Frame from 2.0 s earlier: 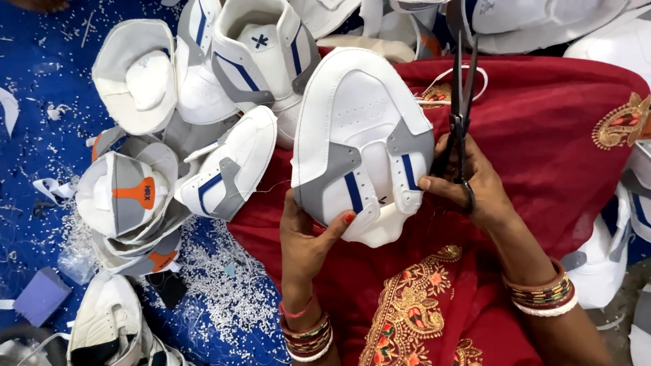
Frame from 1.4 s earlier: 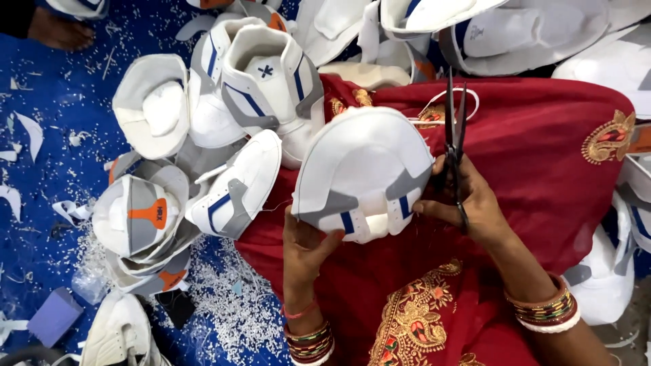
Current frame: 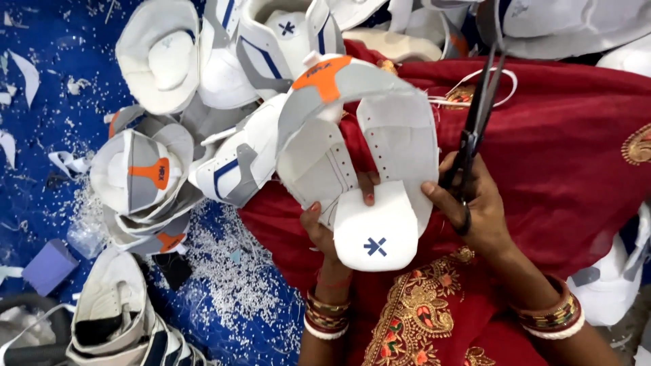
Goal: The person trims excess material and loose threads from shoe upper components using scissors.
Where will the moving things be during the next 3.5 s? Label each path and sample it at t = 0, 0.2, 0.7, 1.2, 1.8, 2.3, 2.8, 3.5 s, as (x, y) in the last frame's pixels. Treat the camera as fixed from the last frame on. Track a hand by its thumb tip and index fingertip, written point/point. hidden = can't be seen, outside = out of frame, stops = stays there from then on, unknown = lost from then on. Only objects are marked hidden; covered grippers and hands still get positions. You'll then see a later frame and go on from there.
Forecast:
black scissors: (470, 142) (477, 134) hidden hidden (419, 150) (428, 149) hidden hidden
white and grey shoe upper: (239, 161) (239, 161) (242, 141) (228, 175) (315, 206) (339, 178) (316, 194) (316, 194)
left hand: (314, 207)/(347, 164) (319, 207)/(356, 172) (263, 174)/(259, 148) (237, 200)/(203, 177) (340, 184)/(302, 149) (391, 198)/(387, 157) (325, 150)/(332, 121) (65, 195)/(43, 123)
right hand: (428, 186)/(442, 172) (436, 181)/(453, 165) unknown

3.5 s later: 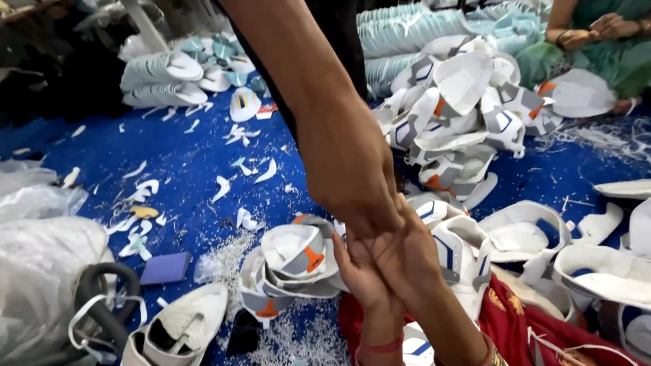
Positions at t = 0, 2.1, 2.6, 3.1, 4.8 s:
left hand: (333, 238)/(357, 205) (492, 363)/outside (490, 362)/outside (477, 362)/outside unknown
right hand: (404, 199)/(376, 195) outside outside outside unknown

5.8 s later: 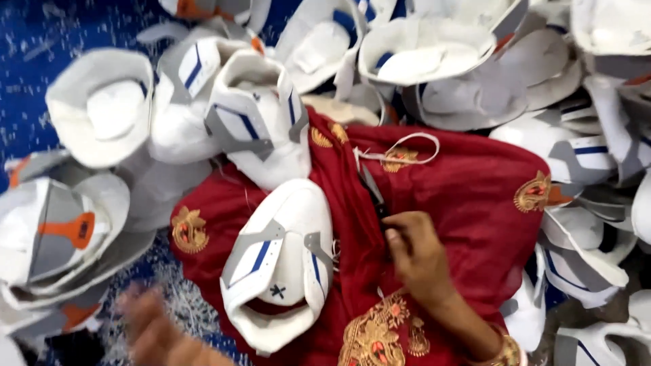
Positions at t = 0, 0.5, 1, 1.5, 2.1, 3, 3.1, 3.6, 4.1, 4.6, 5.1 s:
black scissors: (380, 208) (391, 215) (413, 229) (359, 264) (351, 266) (362, 257) (365, 256) (369, 245) (370, 243) (356, 269) (351, 266)
right hand: (387, 237)/(387, 217) (397, 248)/(407, 215) (402, 276)/(404, 244) (364, 294)/(372, 260) (359, 292)/(362, 258) (377, 286)/(371, 257) (370, 287)/(373, 256) (367, 284)/(371, 254) (367, 283)/(373, 249) (371, 289)/(367, 260) (380, 290)/(366, 259)

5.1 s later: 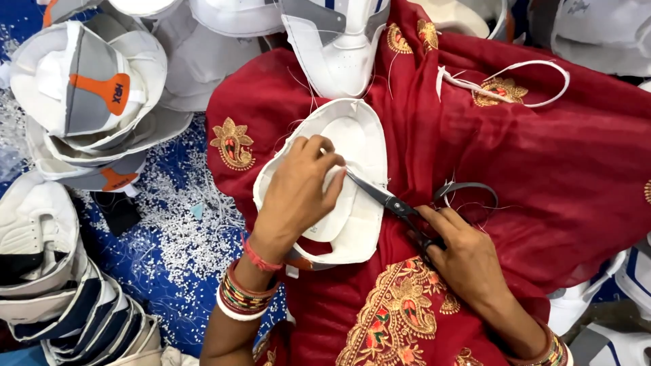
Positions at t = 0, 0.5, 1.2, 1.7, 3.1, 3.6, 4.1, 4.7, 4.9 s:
black scissors: (398, 207) (395, 205) (383, 201) (401, 205) (401, 184) (526, 175) (466, 181) (446, 159) (460, 159)
white and grey shoe upper: (325, 185) (325, 183) (322, 186) (335, 189) (331, 189) (326, 148) (351, 138) (349, 169) (351, 162)
left hand: (337, 168)/(338, 161) (336, 162)/(336, 157) (321, 143)/(321, 142) (327, 133)/(299, 106) (252, 180)/(204, 152) (298, 226)/(296, 194) (310, 209)/(311, 171) (284, 229)/(295, 182) (314, 246)/(287, 179)
right hand: (428, 243)/(422, 207) (430, 241)/(419, 203) (412, 232)/(403, 199) (406, 239)/(420, 210) (394, 221)/(400, 194) (471, 211)/(484, 190) (440, 224)/(444, 197) (414, 211)/(426, 178) (414, 218)/(434, 182)

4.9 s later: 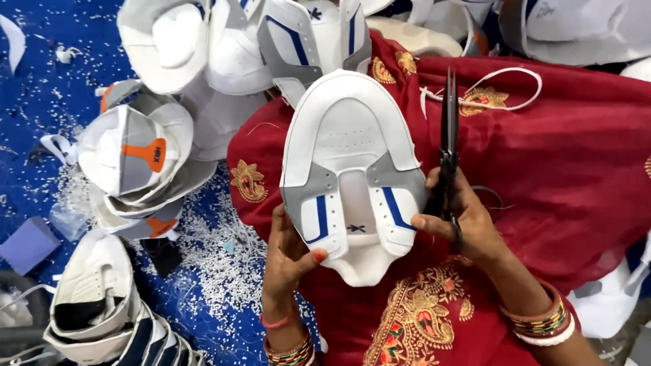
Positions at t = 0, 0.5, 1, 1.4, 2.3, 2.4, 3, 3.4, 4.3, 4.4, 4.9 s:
black scissors: (449, 163) (471, 163) (472, 167) (470, 165) (471, 161) (471, 160) (451, 177) (508, 178) outside (650, 174) (439, 193)
white and grey shoe upper: (351, 178) (371, 175) (374, 174) (376, 173) (381, 169) (378, 171) (371, 188) (532, 117) hidden hidden hidden
white and grey shoe upper: (313, 43) (313, 43) (313, 43) (313, 43) (313, 43) (313, 43) (313, 43) (313, 43) (408, 65) (372, 146) (352, 216)
left hand: (324, 253)/(300, 199) (351, 249)/(322, 200) (353, 245)/(324, 200) (355, 244)/(325, 199) (338, 238)/(323, 195) (335, 240)/(322, 203) (326, 217)/(324, 229) (286, 172)/(270, 144) (381, 88)/(384, 62) (385, 201)/(383, 191) (311, 174)/(308, 150)
right hand: (416, 222)/(430, 187) (430, 219)/(451, 185) (432, 220)/(453, 189) (433, 217)/(453, 187) (439, 210)/(453, 180) (441, 209)/(454, 177) (443, 218)/(436, 181) (519, 191)/(512, 161) (622, 171)/(648, 140) (600, 179)/(623, 147) (457, 225)/(450, 177)

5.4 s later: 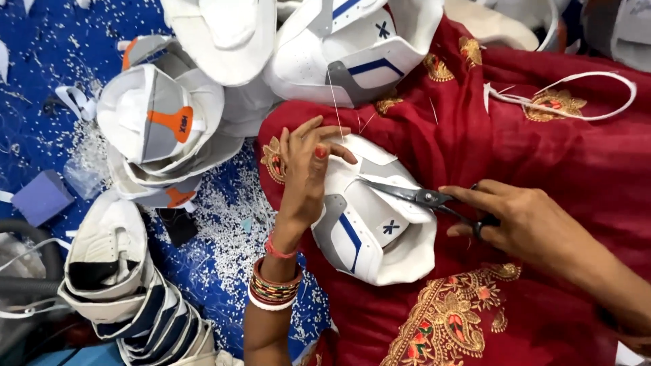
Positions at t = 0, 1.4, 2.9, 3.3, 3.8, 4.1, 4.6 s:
black scissors: (429, 198) (406, 188) (448, 206) (448, 205) (433, 204) (431, 204) (436, 203)
white and grey shoe upper: (374, 211) (360, 199) (384, 193) (388, 195) (385, 194) (385, 193) (377, 186)
left hand: (322, 148)/(348, 136) (269, 218)/(248, 207) (365, 173)/(377, 162) (356, 163)/(369, 153) (356, 162)/(357, 161) (359, 166)/(365, 158) (333, 187)/(338, 176)
right hand: (479, 232)/(442, 181) (424, 224)/(431, 180) (496, 242)/(474, 195) (494, 240)/(472, 195) (480, 238)/(458, 195) (478, 235)/(455, 196) (482, 237)/(461, 196)

